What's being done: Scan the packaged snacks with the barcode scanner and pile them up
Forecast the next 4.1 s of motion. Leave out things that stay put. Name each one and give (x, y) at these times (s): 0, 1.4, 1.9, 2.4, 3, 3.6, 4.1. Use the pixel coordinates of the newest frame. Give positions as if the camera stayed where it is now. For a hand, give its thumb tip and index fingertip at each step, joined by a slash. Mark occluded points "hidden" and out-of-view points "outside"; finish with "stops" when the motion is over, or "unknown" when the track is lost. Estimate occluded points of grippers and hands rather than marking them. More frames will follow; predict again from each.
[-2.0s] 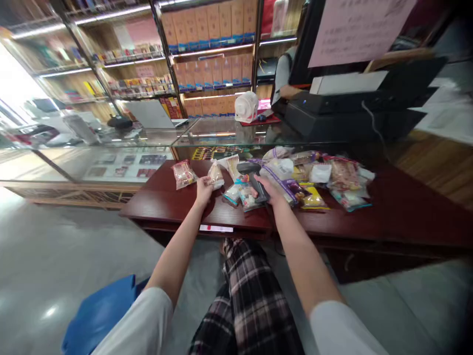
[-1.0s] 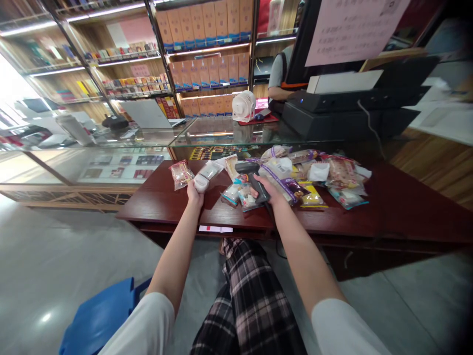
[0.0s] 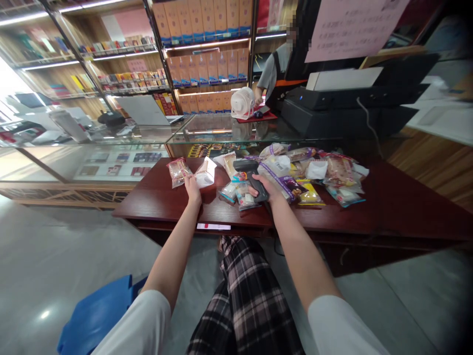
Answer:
white wrapped pastry packet: (205, 174) (187, 178) stops
small teal-edged snack packet: (229, 191) (229, 191) (215, 175) (213, 173) (214, 175) (204, 174) (202, 177)
left hand: (195, 177)/(195, 177) (221, 185)/(222, 185) (215, 183)/(210, 173) (211, 182)/(207, 170) (213, 183)/(207, 172) (205, 182)/(200, 169) (216, 183)/(214, 176)

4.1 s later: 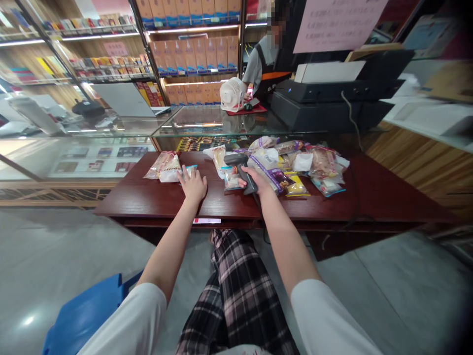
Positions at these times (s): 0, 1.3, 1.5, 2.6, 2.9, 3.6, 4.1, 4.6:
small teal-edged snack packet: (231, 178) (229, 178) (225, 178) (218, 172) (210, 168) (208, 167) (195, 162) (185, 161)
left hand: (206, 178)/(203, 171) (217, 185)/(220, 183) (213, 183)/(218, 176) (214, 182)/(206, 172) (208, 178)/(201, 165) (207, 177)/(199, 164) (196, 170)/(197, 160) (206, 165)/(196, 159)

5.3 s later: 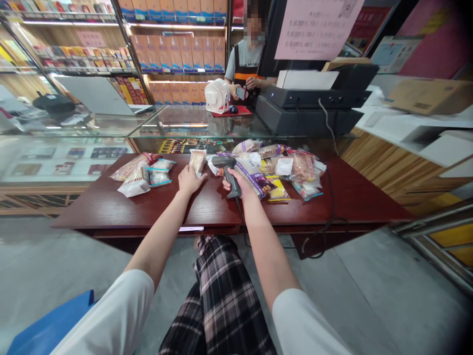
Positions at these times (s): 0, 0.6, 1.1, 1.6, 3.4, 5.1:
white wrapped pastry packet: (197, 162) (186, 163) (186, 162) hidden (161, 169) (156, 171)
purple-trimmed clear snack bag: (253, 179) (253, 179) (253, 179) (253, 179) hidden (212, 176)
left hand: (200, 174)/(193, 167) (177, 166)/(186, 166) (179, 166)/(186, 169) unknown

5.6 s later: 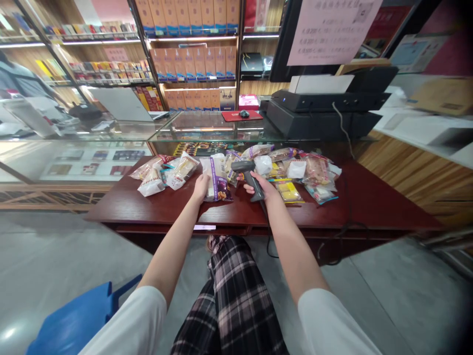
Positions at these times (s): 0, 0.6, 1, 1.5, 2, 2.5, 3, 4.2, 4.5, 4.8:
dark handheld barcode scanner: (249, 177) (251, 176) (254, 176) (255, 175) (255, 175) (259, 173) (258, 173) (249, 180) stops
purple-trimmed clear snack bag: (215, 178) (216, 179) (204, 169) (173, 160) (170, 165) stops
purple-trimmed clear snack bag: (232, 167) (232, 167) (232, 167) (232, 167) (232, 167) (233, 167) (229, 174) (215, 176) stops
left hand: (209, 176)/(210, 178) (210, 176)/(213, 180) (205, 171)/(204, 169) (170, 163)/(160, 154) (184, 168)/(176, 165) (231, 174)/(222, 171) (221, 181)/(215, 169) (204, 170)/(217, 175) stops
right hand: (248, 172)/(242, 175) (250, 171)/(244, 174) (254, 169)/(247, 172) (254, 169)/(248, 172) (254, 169)/(248, 171) (258, 167)/(253, 169) (257, 169)/(252, 169) (249, 176)/(241, 180) stops

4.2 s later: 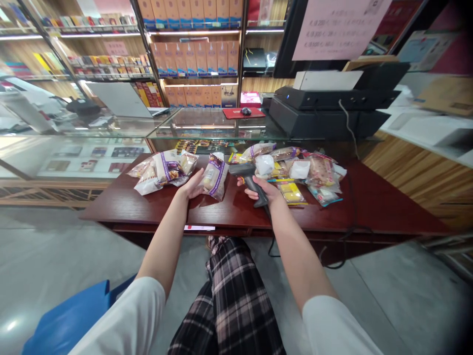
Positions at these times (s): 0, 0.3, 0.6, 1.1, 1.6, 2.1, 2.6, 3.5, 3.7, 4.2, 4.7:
purple-trimmed clear snack bag: (214, 177) (215, 177) (215, 176) (182, 135) (176, 157) (191, 173) stops
small white snack packet: (219, 160) (219, 160) (219, 160) (219, 160) (219, 160) (217, 160) (216, 160) (220, 160) (222, 167) (222, 172) (230, 174)
left hand: (204, 169)/(217, 174) (207, 171)/(217, 174) (207, 170)/(217, 175) (181, 146)/(178, 137) (179, 164)/(168, 152) (223, 169)/(217, 157) (218, 172)/(215, 165) (220, 171)/(221, 165) (214, 163)/(219, 166) (225, 173)/(221, 166) (231, 179)/(228, 169)
right hand: (250, 177)/(242, 181) (252, 178)/(245, 181) (251, 176)/(244, 178) (254, 172)/(247, 173) (252, 173)/(246, 173) (254, 171)/(248, 173) (254, 170)/(248, 172) stops

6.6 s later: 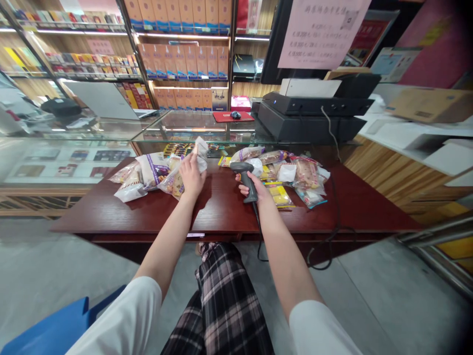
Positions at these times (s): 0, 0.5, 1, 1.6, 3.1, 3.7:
dark handheld barcode scanner: (247, 177) (247, 177) (251, 175) (258, 173) (251, 178) (242, 184)
small white snack packet: (200, 154) (182, 157) (172, 163) stops
purple-trimmed clear snack bag: (247, 154) (247, 154) (247, 154) (247, 154) (216, 171) (201, 185)
left hand: (204, 172)/(198, 154) (186, 165)/(186, 154) (190, 166)/(187, 158) (222, 172)/(218, 163) (199, 170)/(198, 174) (181, 164)/(197, 167)
right hand: (246, 172)/(240, 175) (249, 169)/(241, 174) (254, 166)/(247, 171) (259, 165)/(253, 170) (255, 168)/(244, 174) (240, 181)/(235, 184)

